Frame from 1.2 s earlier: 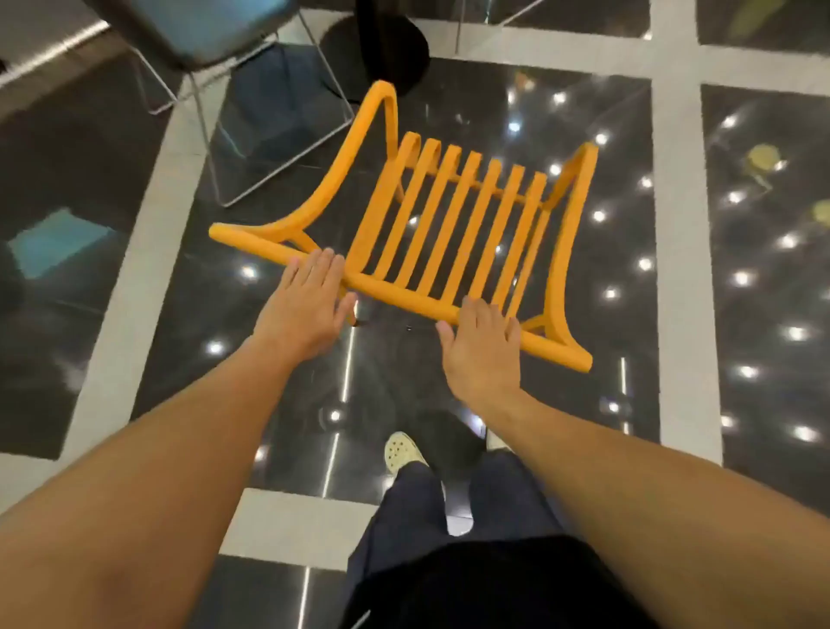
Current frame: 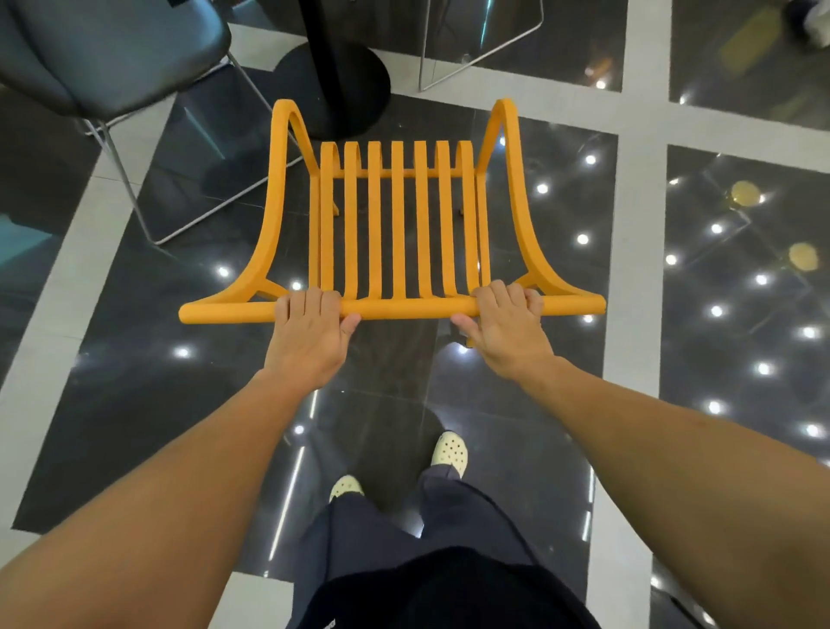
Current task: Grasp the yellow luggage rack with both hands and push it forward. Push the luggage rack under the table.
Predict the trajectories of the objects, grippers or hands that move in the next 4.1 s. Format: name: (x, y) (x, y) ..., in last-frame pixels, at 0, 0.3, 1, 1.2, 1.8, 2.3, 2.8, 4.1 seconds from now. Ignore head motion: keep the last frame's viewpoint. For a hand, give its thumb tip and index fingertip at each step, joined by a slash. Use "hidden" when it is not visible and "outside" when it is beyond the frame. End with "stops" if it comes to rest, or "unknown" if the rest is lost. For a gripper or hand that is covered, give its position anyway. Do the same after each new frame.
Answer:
yellow slatted luggage rack: (396, 231) (411, 148) (445, 14) outside outside outside outside outside
left hand: (351, 314)/(325, 312) (389, 226)/(363, 234) (443, 90)/(419, 108) (461, 67)/(433, 90) (459, 6)/(439, 24) outside outside outside/(378, 3)
right hand: (460, 313)/(481, 307) (484, 216)/(502, 213) (521, 62)/(529, 69) (531, 39)/(535, 43) outside outside outside outside

